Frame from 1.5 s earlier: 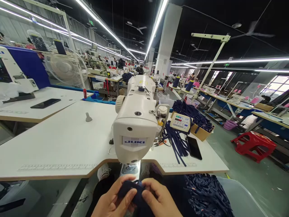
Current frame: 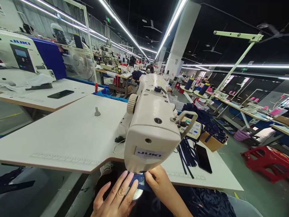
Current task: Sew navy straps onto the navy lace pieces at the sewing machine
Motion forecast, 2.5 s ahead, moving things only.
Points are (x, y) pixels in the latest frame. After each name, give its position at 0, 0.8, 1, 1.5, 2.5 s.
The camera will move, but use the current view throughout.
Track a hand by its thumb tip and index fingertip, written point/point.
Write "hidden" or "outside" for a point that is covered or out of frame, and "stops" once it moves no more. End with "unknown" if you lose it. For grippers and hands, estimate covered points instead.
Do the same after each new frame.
navy lace piece with strap: (140, 182) (139, 182) (139, 181) (139, 181) (127, 198)
left hand: (135, 198)/(138, 181) (135, 196)/(137, 180) (135, 194)/(136, 179) (132, 201)/(134, 183) (94, 187)/(97, 183)
right hand: (146, 171)/(146, 180) (147, 171)/(142, 178) (146, 171)/(143, 179) (146, 171)/(144, 179) (142, 180)/(143, 186)

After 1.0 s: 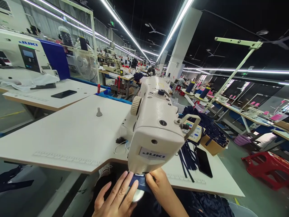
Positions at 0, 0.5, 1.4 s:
navy lace piece with strap: (140, 183) (140, 183) (128, 199)
left hand: (136, 195)/(138, 180) (133, 202)/(136, 184) (96, 187)/(99, 183)
right hand: (147, 172)/(144, 180) (147, 172)/(145, 180) (143, 182)/(144, 188)

